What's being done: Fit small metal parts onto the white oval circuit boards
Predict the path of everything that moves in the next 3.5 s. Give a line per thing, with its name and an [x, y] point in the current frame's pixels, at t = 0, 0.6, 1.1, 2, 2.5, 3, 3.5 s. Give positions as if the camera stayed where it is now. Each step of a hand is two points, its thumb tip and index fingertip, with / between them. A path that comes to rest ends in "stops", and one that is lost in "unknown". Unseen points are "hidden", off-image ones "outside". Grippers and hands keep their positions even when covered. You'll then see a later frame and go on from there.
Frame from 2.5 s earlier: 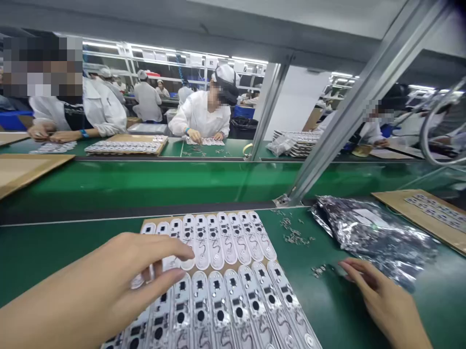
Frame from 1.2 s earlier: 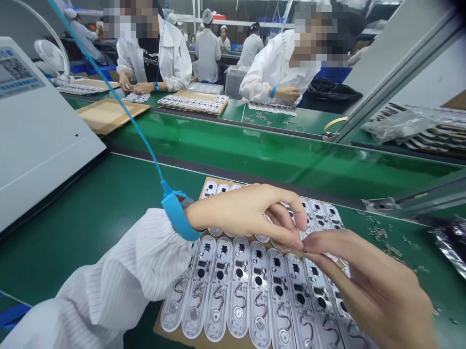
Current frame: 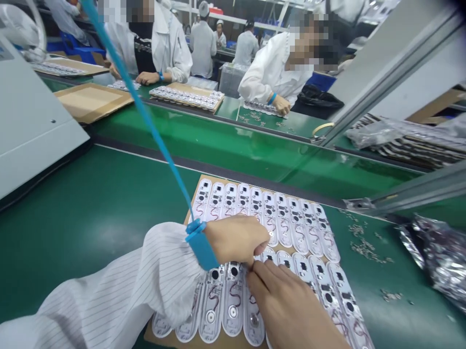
small metal part: hidden hidden [410, 301] [310, 247] [303, 230] [307, 228] [313, 238]
left hand: [246, 259]/[255, 255] [248, 267]/[257, 254] [258, 279]/[257, 258] [362, 275]/[343, 238] [338, 232]/[320, 225] [328, 227]/[332, 229] [332, 236]/[345, 237]
right hand: [269, 293]/[248, 287] [263, 285]/[256, 284] [410, 301]/[423, 307] [357, 258]/[340, 259] [322, 232]/[328, 220] [321, 234]/[321, 233] [329, 241]/[322, 242]

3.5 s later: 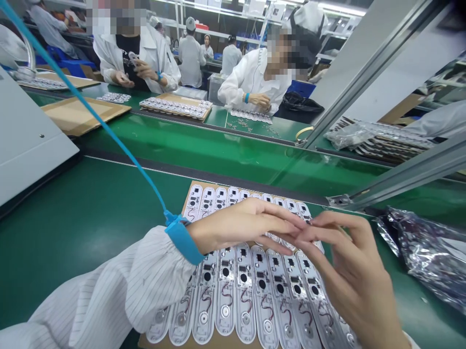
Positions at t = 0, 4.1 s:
left hand: [305, 231]/[315, 231] [225, 250]/[223, 251]
right hand: [305, 236]/[298, 237] [376, 274]/[381, 273]

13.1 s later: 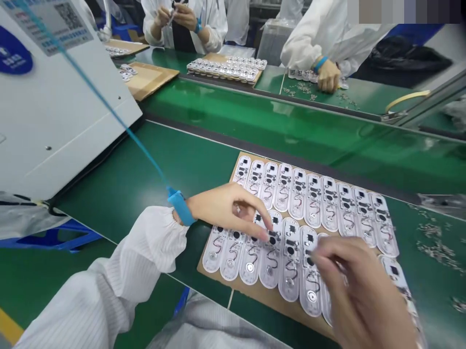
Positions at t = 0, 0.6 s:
small metal part: [311, 256] [248, 226]
left hand: [269, 243]/[270, 233] [248, 234]/[245, 229]
right hand: [323, 259]/[315, 256] [254, 227]/[249, 232]

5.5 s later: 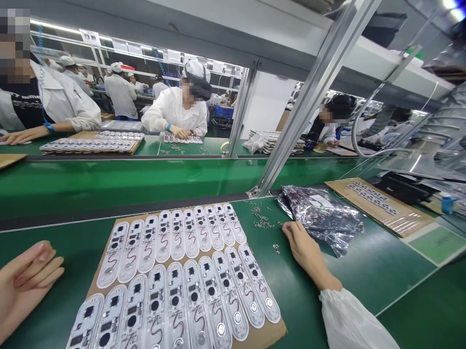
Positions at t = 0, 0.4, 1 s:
small metal part: hidden [234, 236] [149, 260]
right hand: [284, 227]/[283, 232] [237, 239]/[234, 242] [148, 262]/[155, 256]

